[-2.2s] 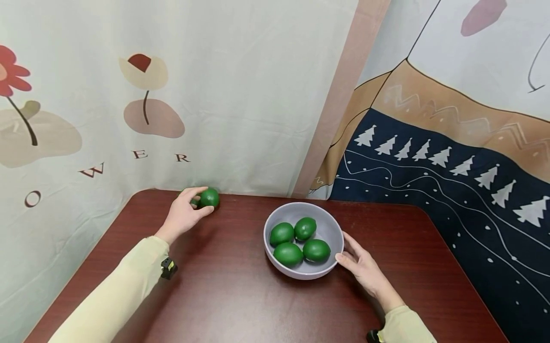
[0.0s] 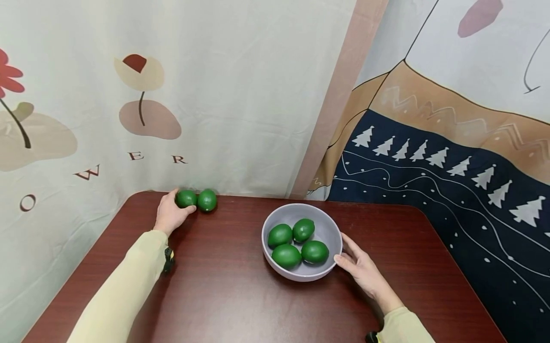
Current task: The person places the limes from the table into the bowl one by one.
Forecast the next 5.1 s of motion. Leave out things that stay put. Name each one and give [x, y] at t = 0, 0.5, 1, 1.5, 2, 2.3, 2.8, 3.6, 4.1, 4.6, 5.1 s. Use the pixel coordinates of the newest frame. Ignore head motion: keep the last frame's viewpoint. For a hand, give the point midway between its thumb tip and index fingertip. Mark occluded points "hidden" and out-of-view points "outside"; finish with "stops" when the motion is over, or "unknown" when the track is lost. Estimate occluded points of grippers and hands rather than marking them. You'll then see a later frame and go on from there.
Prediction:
green lime: [186, 199] [185, 200] [183, 200] [186, 199] [190, 200] [193, 201] [201, 202] [217, 206] [230, 209] [237, 212] [248, 216]
left hand: [177, 199] [176, 199] [174, 200] [176, 199] [180, 200] [184, 202] [193, 204] [209, 207] [222, 210] [229, 213] [239, 216]

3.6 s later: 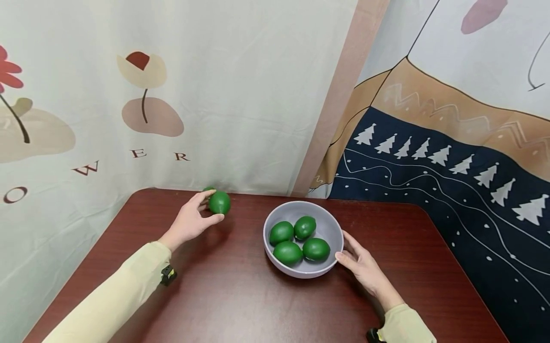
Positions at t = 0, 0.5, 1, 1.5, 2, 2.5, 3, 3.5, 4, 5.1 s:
green lime: [219, 203] [232, 206] [238, 209] [249, 213] [259, 217] [268, 220] [279, 227] [287, 234] [296, 245] [306, 257]
left hand: [211, 204] [224, 207] [230, 210] [241, 213] [250, 217] [259, 220] [269, 227] [280, 234] [289, 244] [298, 255]

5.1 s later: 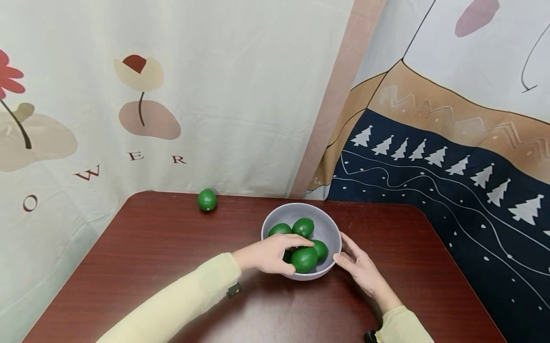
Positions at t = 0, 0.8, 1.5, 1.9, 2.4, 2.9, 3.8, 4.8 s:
left hand: [296, 257] [296, 258] [285, 249] [274, 244] [261, 239] [244, 229] [221, 214] [203, 202]

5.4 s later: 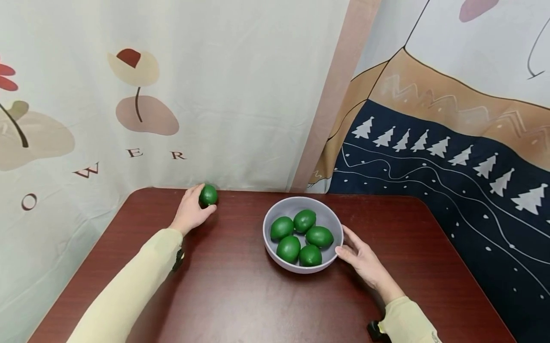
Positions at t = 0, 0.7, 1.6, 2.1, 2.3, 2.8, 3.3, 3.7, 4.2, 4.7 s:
green lime: [208, 195] [208, 195] [209, 198] [211, 199] [214, 198] [221, 199] [231, 200] [239, 202] [249, 204] [261, 209]
left hand: [200, 195] [201, 194] [202, 198] [205, 198] [207, 198] [215, 200] [225, 201] [233, 203] [244, 206] [255, 210]

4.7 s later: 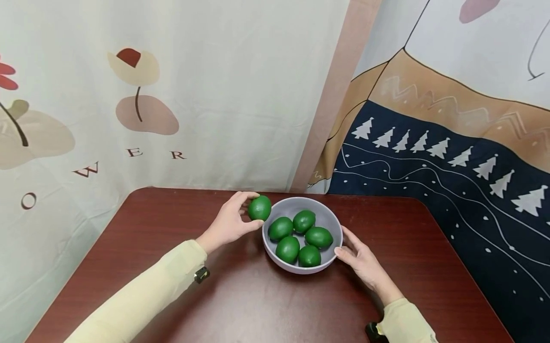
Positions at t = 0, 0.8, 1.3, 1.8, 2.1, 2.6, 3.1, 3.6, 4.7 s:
green lime: [260, 209] [278, 220] [287, 226] [294, 232] [296, 234] [299, 232] stops
left hand: [254, 211] [272, 221] [282, 228] [289, 233] [291, 234] [295, 232] [294, 233] [291, 235] [272, 244]

